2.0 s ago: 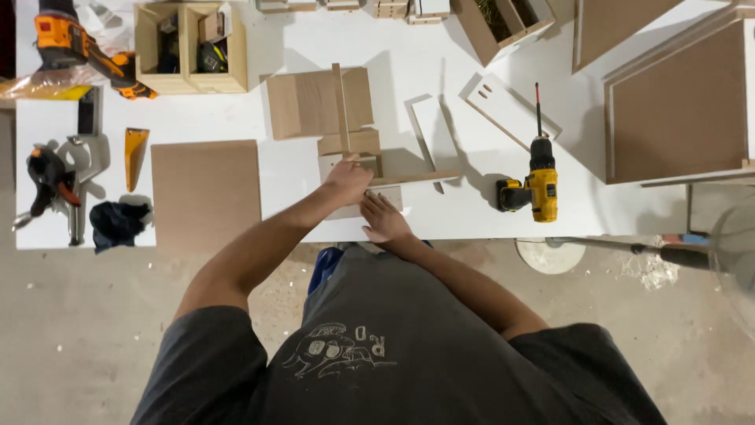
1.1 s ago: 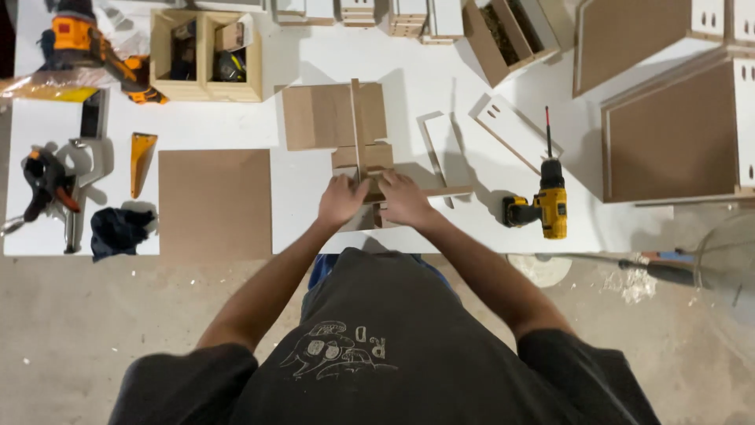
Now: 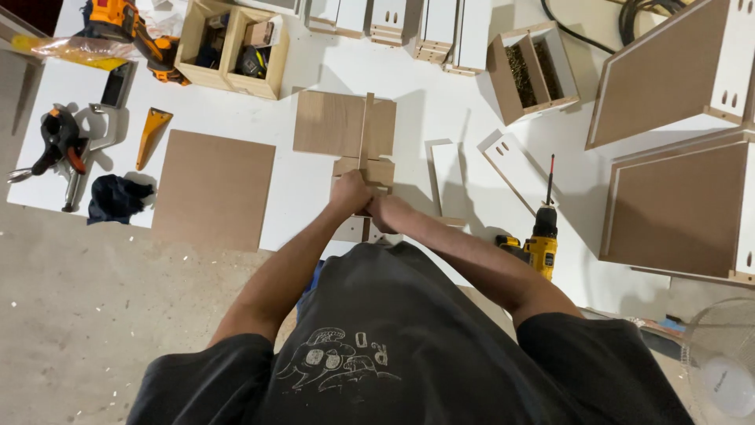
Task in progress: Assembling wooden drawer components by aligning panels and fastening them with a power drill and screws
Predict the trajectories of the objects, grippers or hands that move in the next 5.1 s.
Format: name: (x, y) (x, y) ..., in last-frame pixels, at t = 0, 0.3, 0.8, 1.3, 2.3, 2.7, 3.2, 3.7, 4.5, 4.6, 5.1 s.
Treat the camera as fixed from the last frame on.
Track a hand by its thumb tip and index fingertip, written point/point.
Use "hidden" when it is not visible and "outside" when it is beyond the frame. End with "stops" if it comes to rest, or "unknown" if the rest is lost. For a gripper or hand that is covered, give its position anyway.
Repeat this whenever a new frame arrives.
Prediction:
L-shaped drawer frame of two joined panels: (365, 192) (366, 195) (362, 194) (396, 179) (316, 197) (306, 202) (316, 196) stops
wooden corner jig with blocks: (362, 198) (362, 198) (362, 198) (367, 207) (384, 215) (381, 212) (381, 212) (381, 212) (382, 213) stops
left hand: (366, 189)/(360, 186) (368, 192)/(358, 185) (365, 163)/(356, 155) (339, 235)/(358, 196) (351, 237)/(350, 226) (307, 175)/(299, 177) (301, 175)/(296, 170) (300, 180)/(295, 172) (375, 220)/(381, 205) (374, 219)/(375, 210) (370, 213)/(375, 206)
right hand: (371, 220)/(379, 218) (371, 222)/(381, 223) (409, 220)/(408, 205) (426, 217)/(438, 211) (351, 209)/(346, 193) (339, 215)/(338, 200) (355, 169)/(362, 130) (373, 159)/(361, 147) (385, 253)/(408, 211) (390, 252)/(410, 211) (396, 248)/(412, 206)

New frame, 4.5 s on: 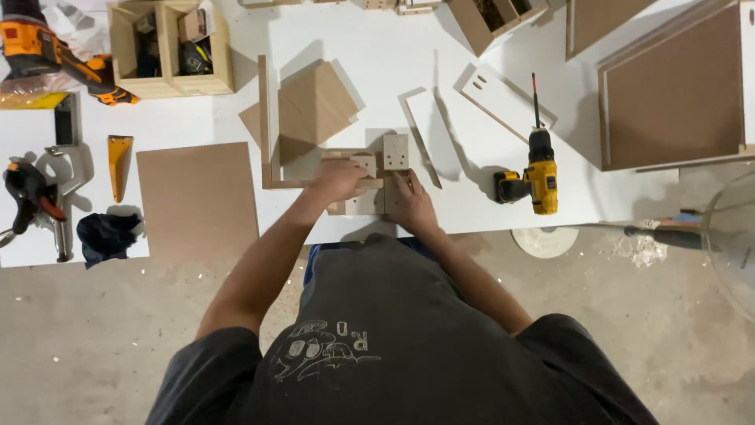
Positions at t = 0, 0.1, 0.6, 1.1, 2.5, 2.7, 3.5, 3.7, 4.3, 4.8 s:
long white grooved side panel: outside outside outside outside outside outside (320, 159) (308, 154) (399, 97) (385, 104)
short plain white panel: (432, 137) (432, 137) (432, 137) (432, 137) (432, 137) (432, 137) (433, 128) (407, 87) stops
left hand: (364, 191)/(367, 174) (363, 190)/(362, 180) (358, 185)/(361, 176) (359, 183)/(358, 175) (333, 192)/(331, 184) (353, 151)/(349, 143) (341, 166)/(318, 138) (329, 155)/(324, 151) (402, 146)/(374, 121) (363, 185)/(354, 183)
right hand: (383, 221)/(394, 172) (388, 218)/(397, 172) (393, 213)/(397, 166) (397, 208)/(399, 161) outside/(451, 3) (470, 22)/(477, 29) (433, 156)/(446, 127) (420, 117)/(424, 93) (392, 129)/(399, 127) (382, 135)/(392, 119)

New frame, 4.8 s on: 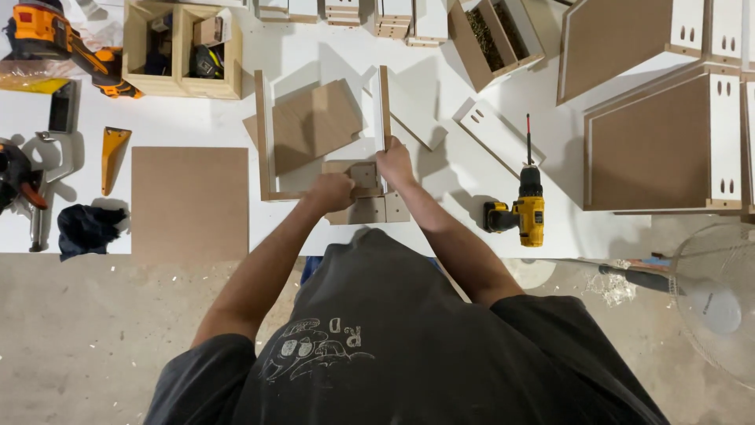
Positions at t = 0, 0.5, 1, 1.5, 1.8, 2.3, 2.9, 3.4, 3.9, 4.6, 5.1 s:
L-shaped drawer frame of two joined panels: (290, 195) (288, 195) (286, 193) (295, 197) (301, 206) (319, 204) (349, 210) stops
wooden corner jig with blocks: (367, 191) (367, 191) (367, 191) (367, 191) (380, 194) (407, 187) (406, 180) stops
long white grooved side panel: (386, 124) (381, 126) (382, 127) (385, 127) (392, 133) (405, 126) stops
left hand: (356, 199)/(347, 196) (347, 197)/(344, 198) (348, 194)/(346, 199) (354, 197)/(352, 202) (370, 200)/(373, 195) (407, 194)/(398, 183) (458, 113)/(454, 109) (485, 67)/(487, 63) (502, 58)/(498, 56) (498, 56)/(496, 58) (464, 155)/(463, 157)
right hand: (380, 153)/(391, 139) (379, 156)/(387, 141) (375, 158)/(384, 146) (382, 160)/(390, 149) (403, 166)/(407, 166) (432, 195)/(450, 181) (463, 198)/(466, 193) stops

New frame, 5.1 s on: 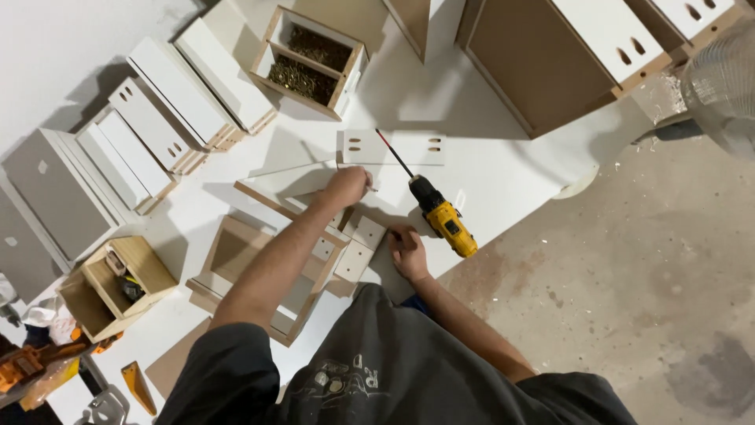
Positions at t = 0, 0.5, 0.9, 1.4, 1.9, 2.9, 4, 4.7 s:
L-shaped drawer frame of two joined panels: (301, 322) (301, 322) (301, 322) (301, 322) (301, 322) (301, 322) (282, 322) (287, 318)
yellow cordless drill: (444, 218) (444, 218) (443, 222) (391, 331) outside (395, 283) (401, 262) (401, 262)
small screw: hidden (347, 225) (329, 249) (282, 291) (252, 345) (359, 164) (369, 146) (369, 146)
small screw: (373, 188) (359, 197) stops
left hand: (365, 192)/(366, 193) (349, 229)/(347, 222) (325, 252)/(323, 244) (266, 310)/(266, 306) (231, 376)/(228, 375) (315, 258)/(313, 242) (321, 272)/(333, 231) (319, 273)/(348, 233)
right hand: (388, 237)/(391, 228) (437, 248)/(464, 237) (426, 231)/(429, 223) (370, 340)/(379, 343) outside (377, 282)/(384, 280) (291, 287)/(322, 264) (323, 295)/(357, 282)

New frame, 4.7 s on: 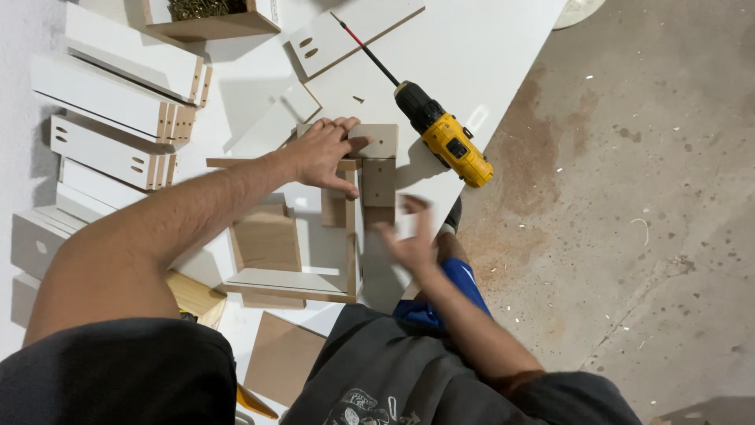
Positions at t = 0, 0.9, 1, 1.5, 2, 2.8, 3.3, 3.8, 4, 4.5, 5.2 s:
yellow cordless drill: (446, 137) (426, 286) (416, 297) (434, 194) (432, 179) (430, 177) (428, 176) (403, 294) (398, 293) (393, 288) (391, 278)
small screw: (335, 17) (398, 149) (394, 167) hidden hidden hidden hidden (396, 174) (375, 182) (362, 182) (360, 176)
left hand: (358, 199)/(367, 143) (359, 201)/(369, 144) (359, 199)/(363, 153) (360, 204)/(346, 163) stops
right hand: (376, 225)/(405, 191) (435, 260)/(432, 262) (412, 294)/(422, 273) (446, 187)/(433, 191) (411, 207)/(442, 190) (372, 208)/(392, 178) (405, 197)/(420, 174) (423, 286)/(416, 276) (418, 285)/(413, 276) (412, 280)/(409, 271) (411, 270)/(410, 266)

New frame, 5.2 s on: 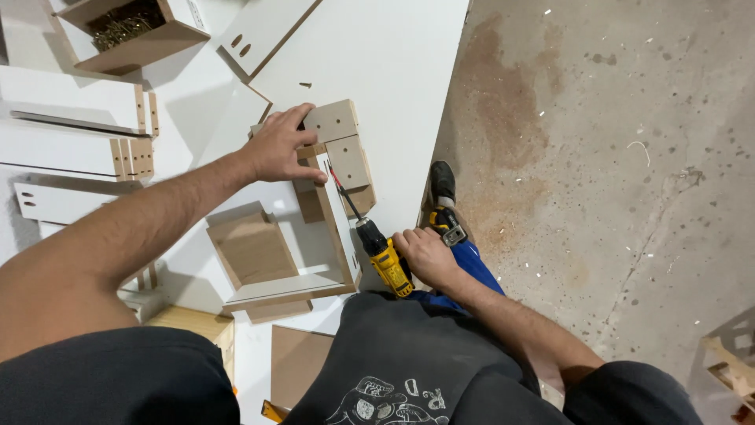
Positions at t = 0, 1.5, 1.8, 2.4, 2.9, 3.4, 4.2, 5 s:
yellow cordless drill: (385, 260) (379, 259) (378, 259) (406, 257) (466, 278) (480, 310) (466, 332) (391, 272)
small screw: (306, 84) (306, 84) (306, 84) (306, 84) (303, 84) (342, 227) (334, 273) (329, 172)
left hand: (325, 184)/(311, 149) (327, 183)/(315, 147) (327, 183)/(315, 148) (323, 182)/(311, 146) (310, 89)/(307, 84) (333, 224)/(335, 216) (338, 274)/(341, 263) (321, 180)/(320, 121)
right hand: (402, 246)/(400, 242) (397, 243)/(400, 245) (397, 243)/(399, 245) (419, 242)/(411, 231) (460, 275)/(463, 245) (471, 316)/(464, 296) (460, 331)/(450, 305) (405, 260)/(398, 251)

